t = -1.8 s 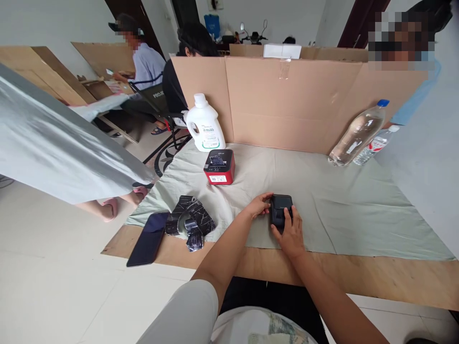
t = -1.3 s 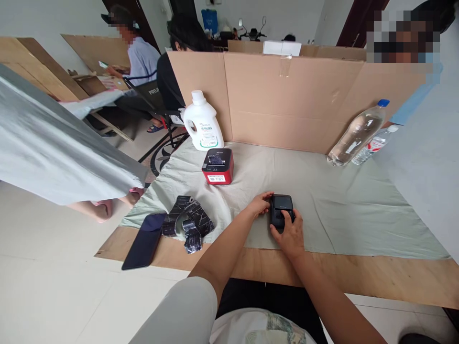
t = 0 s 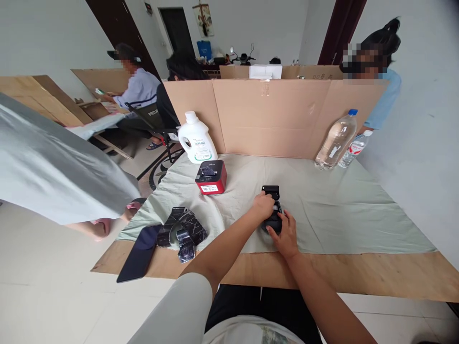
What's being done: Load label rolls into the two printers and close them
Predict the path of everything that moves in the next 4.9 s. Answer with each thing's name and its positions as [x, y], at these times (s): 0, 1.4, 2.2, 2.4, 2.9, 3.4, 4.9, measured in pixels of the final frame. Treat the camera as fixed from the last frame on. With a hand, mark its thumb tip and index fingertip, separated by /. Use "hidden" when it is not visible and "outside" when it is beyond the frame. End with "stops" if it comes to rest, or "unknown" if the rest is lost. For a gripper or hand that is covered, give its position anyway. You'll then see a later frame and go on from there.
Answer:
black label roll with loose strip: [194, 227] [189, 230] [270, 218] [271, 220] [271, 217] [272, 215] hidden
left hand: [274, 211]/[277, 209] [190, 223]/[192, 214] [276, 215]/[279, 206] [275, 210]/[278, 203] [274, 211]/[274, 206] [267, 189]/[267, 183] [263, 215]/[268, 208]
right hand: [269, 226]/[278, 214] [266, 228]/[280, 210] [275, 225]/[284, 210] [277, 227]/[276, 216] [281, 228]/[274, 218] [279, 228]/[273, 219] [265, 226]/[275, 210]

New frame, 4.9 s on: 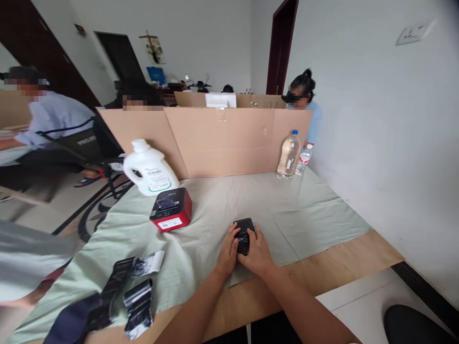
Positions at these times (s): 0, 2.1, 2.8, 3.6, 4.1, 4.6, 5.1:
small black label printer: [244, 235] [294, 195] stops
red and black label printer: [171, 209] [195, 207] [248, 229] stops
left hand: [236, 239]/[241, 230] [180, 213]/[185, 207] [232, 231]/[228, 222] [232, 235]/[235, 217] [232, 235]/[233, 212] [239, 217]/[244, 214] [250, 227]/[248, 220]
right hand: [240, 251]/[248, 230] [200, 222]/[211, 199] [253, 239]/[262, 219] [251, 236]/[255, 223] [253, 236]/[264, 221] unknown

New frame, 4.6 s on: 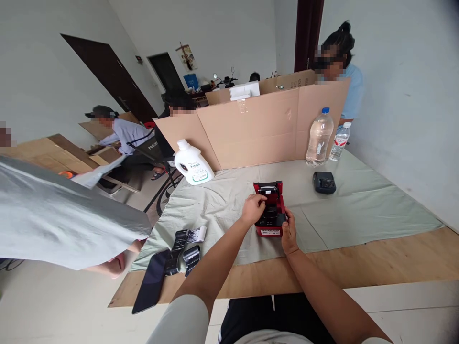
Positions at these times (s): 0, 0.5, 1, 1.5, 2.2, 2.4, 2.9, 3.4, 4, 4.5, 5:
black label roll with long strip: [270, 209] [270, 209] [221, 235] [206, 264] [201, 258] stops
black label roll with white streaks: [176, 251] [176, 251] [176, 251] [176, 251] [190, 243] [229, 239] [267, 217] [270, 216] [269, 217] hidden hidden
left hand: [263, 203]/[267, 200] [274, 212]/[272, 206] [223, 226]/[224, 220] [207, 245]/[211, 234] [190, 242]/[197, 235] [227, 235]/[236, 224] [271, 213]/[274, 209] [272, 209]/[274, 206] [261, 199]/[263, 189] [262, 221]/[264, 210] [261, 222]/[265, 210]

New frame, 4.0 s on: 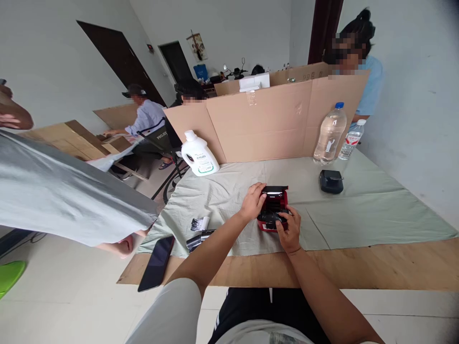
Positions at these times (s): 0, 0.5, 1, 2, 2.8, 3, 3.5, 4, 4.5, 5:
small black label printer: [331, 181] [331, 181] [331, 181] [331, 181] [331, 181] [331, 181] [329, 179] [289, 197] [275, 211] [274, 213]
red and black label printer: [273, 209] [274, 208] [274, 207] [274, 207] [221, 184] stops
left hand: [265, 193]/[267, 184] [264, 216]/[268, 205] [263, 216]/[268, 205] [256, 207]/[257, 198] [210, 183]/[212, 179] [209, 188]/[207, 185] [281, 242]/[284, 226] [278, 243]/[281, 229] [263, 223]/[266, 209] [263, 212]/[265, 208]
right hand: [279, 221]/[280, 214] [280, 221]/[288, 206] stops

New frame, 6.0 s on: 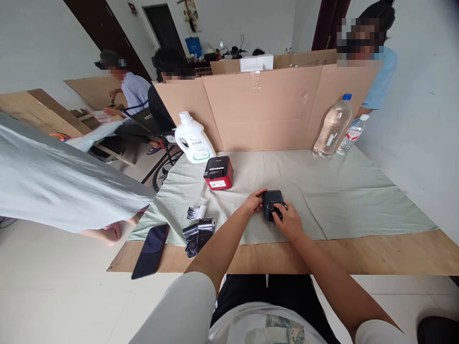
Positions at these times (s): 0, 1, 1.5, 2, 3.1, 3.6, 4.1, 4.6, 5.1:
black label roll with loose strip: hidden hidden hidden [272, 202] [219, 242] [219, 237] stops
black and white patterned label roll: [191, 239] [191, 239] [191, 239] [191, 239] [191, 239] [186, 242] [269, 210] [275, 203] [274, 204]
left hand: [265, 201]/[266, 188] [262, 198]/[268, 190] [276, 198]/[277, 195] [274, 201]/[276, 197] [214, 225]/[219, 218] [184, 238]/[190, 230] [265, 206]/[267, 197] [272, 200]/[275, 195] [275, 196]/[276, 199]
right hand: [276, 211]/[275, 204] [276, 210]/[277, 192] [282, 208]/[281, 197] [284, 208]/[281, 198] [279, 210]/[280, 198] [280, 210]/[280, 197] [278, 213]/[281, 200] [281, 210]/[277, 206] [282, 211]/[276, 207]

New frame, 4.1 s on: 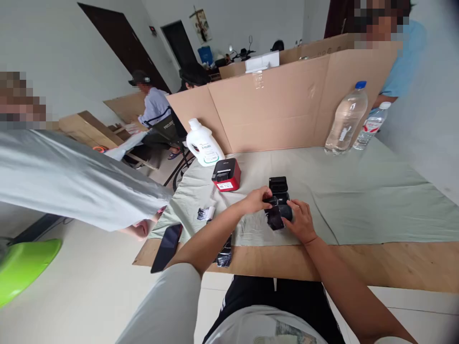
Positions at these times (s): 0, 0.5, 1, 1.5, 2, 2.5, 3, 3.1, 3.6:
small black label printer: [280, 203] [279, 203] [279, 202] [279, 204] [280, 205] [280, 205] [278, 203] [285, 197] [341, 167]
black and white patterned label roll: [273, 212] [282, 203] [281, 204] [278, 206] hidden hidden hidden hidden hidden
left hand: [270, 208]/[271, 198] [278, 201]/[282, 196] [282, 197]/[282, 200] [269, 183]/[271, 177] [278, 214]/[279, 201] [277, 214]/[279, 204] [266, 211]/[265, 198] [273, 214]/[272, 202] [279, 223]/[281, 210]
right hand: [283, 215]/[287, 201] [287, 212]/[283, 208] [288, 212]/[282, 208] [287, 216]/[284, 212] [282, 214]/[285, 202] [279, 214]/[287, 203] [272, 214]/[287, 198] [282, 206]/[296, 190] [333, 174]/[354, 164]

